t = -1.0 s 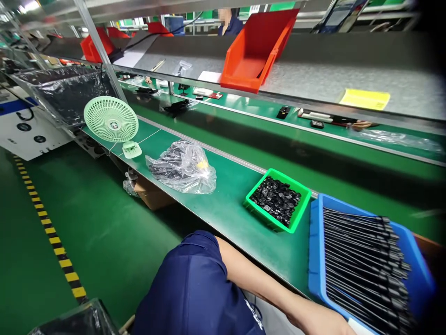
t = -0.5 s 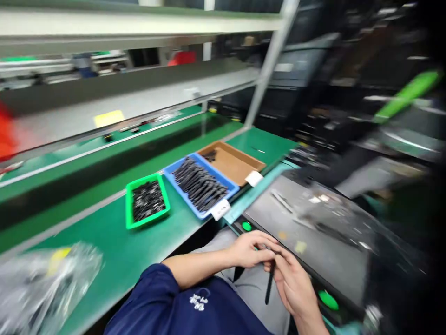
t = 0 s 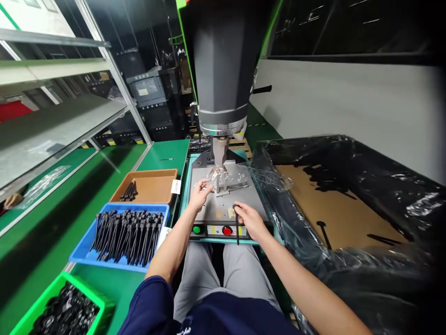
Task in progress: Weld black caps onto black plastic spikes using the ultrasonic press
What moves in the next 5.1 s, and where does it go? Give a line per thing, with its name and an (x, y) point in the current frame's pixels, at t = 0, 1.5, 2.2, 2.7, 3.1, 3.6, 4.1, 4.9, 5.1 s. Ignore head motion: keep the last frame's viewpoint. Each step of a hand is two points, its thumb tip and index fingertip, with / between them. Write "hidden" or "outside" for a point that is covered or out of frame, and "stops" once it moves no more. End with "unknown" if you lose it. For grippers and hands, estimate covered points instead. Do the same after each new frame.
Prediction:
left hand: (213, 185)/(210, 181) (216, 171)/(213, 167) (220, 175)/(217, 167) (220, 176)/(217, 168) (221, 175)/(214, 164) (197, 218)/(186, 206) (194, 228)/(188, 215) (210, 188)/(207, 182) (218, 178)/(213, 172)
right hand: (235, 206)/(233, 202) (220, 170)/(220, 166) (235, 178)/(234, 171) (245, 173)/(241, 176) (246, 173)/(241, 177) (263, 220)/(271, 213) (262, 230)/(273, 219) (266, 222)/(270, 216) (253, 209)/(251, 205)

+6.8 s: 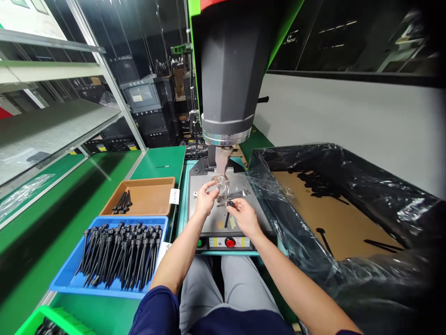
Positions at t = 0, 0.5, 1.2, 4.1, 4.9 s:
black plastic spike with cap: (228, 214) (218, 237) hidden hidden hidden
black plastic spike: hidden hidden hidden (280, 273) (242, 262)
left hand: (220, 189)/(215, 182) (220, 247)/(220, 246) (142, 267)/(143, 268) (229, 244)/(230, 225) unknown
right hand: (228, 205)/(231, 201) (216, 231)/(217, 221) (226, 244)/(226, 240) (295, 296)/(284, 293) (259, 283)/(249, 280)

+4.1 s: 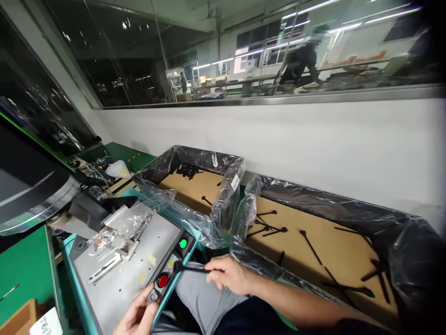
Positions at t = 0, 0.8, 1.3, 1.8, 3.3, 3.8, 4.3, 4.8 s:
black plastic spike: (195, 269) (169, 304) (169, 309) (164, 304) (142, 257) hidden hidden hidden
round black cap: (153, 296) (147, 307) (143, 316) (138, 307) (133, 242) hidden hidden hidden
clear plastic film: (132, 221) (132, 221) (132, 221) (132, 221) (142, 222) (144, 220) stops
right hand: (209, 274)/(206, 280) (187, 305)/(186, 309) (185, 306)/(186, 316) (182, 303)/(180, 308) (134, 241)/(133, 239) (119, 241)/(118, 235) (108, 242)/(110, 234) (110, 242)/(108, 235)

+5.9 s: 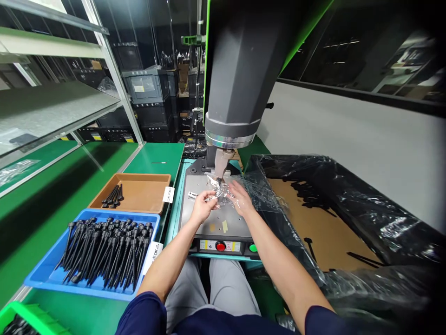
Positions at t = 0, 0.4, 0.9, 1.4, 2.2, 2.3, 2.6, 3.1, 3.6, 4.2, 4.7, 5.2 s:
left hand: (219, 198)/(215, 193) (219, 200)/(215, 198) (214, 201)/(210, 201) (212, 204)/(208, 204) (211, 209)/(208, 209) (210, 209)/(208, 210) (207, 210)/(206, 210) (198, 220)/(198, 220) (185, 242)/(179, 230) (185, 243)/(180, 230) (190, 223)/(190, 218) (212, 200)/(209, 199)
right hand: (231, 188)/(232, 181) (229, 197)/(230, 191) (238, 191)/(240, 181) (235, 191)/(238, 180) (232, 201)/(231, 195) (233, 202)/(231, 196) (233, 199)/(232, 193) (235, 217)/(235, 213) (257, 247)/(264, 236) (256, 250)/(265, 238) (258, 246)/(264, 237) (238, 210)/(238, 206)

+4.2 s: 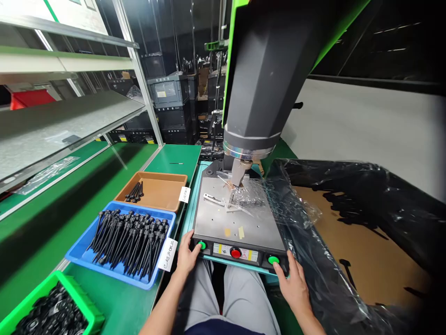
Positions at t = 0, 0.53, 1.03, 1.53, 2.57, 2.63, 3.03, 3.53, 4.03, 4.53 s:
black plastic spike: hidden hidden hidden hidden (237, 215) (240, 219) (239, 243) (227, 230) (223, 229) (222, 230)
round black cap: hidden hidden hidden hidden hidden hidden (241, 226) (234, 220) (223, 221) (222, 222)
left hand: (198, 243)/(194, 230) (205, 224)/(205, 218) (229, 203)/(225, 201) (230, 197)/(226, 195) (230, 195)/(228, 193) (230, 197)/(227, 194) (225, 210)/(221, 209) (225, 239)/(223, 231) (221, 234)/(224, 233) (221, 232)/(222, 231)
right hand: (275, 262)/(287, 250) (279, 258)/(287, 249) (256, 215)/(257, 212) (244, 191)/(245, 187) (241, 199)/(243, 197) (241, 205)/(245, 203) (238, 228)/(238, 222) (226, 226)/(230, 218) (218, 230)/(214, 226) (216, 227)/(217, 224)

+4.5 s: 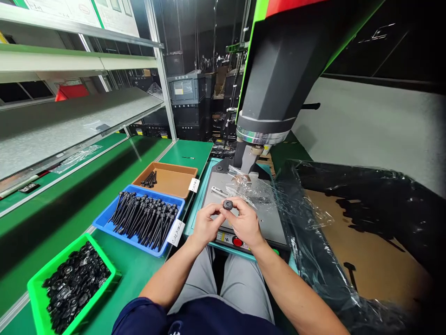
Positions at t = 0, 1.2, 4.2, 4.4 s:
left hand: (226, 212)/(228, 213) (152, 226)/(153, 226) (234, 244)/(228, 238) (239, 248)/(237, 242)
right hand: (223, 207)/(224, 206) (222, 222)/(223, 212) unknown

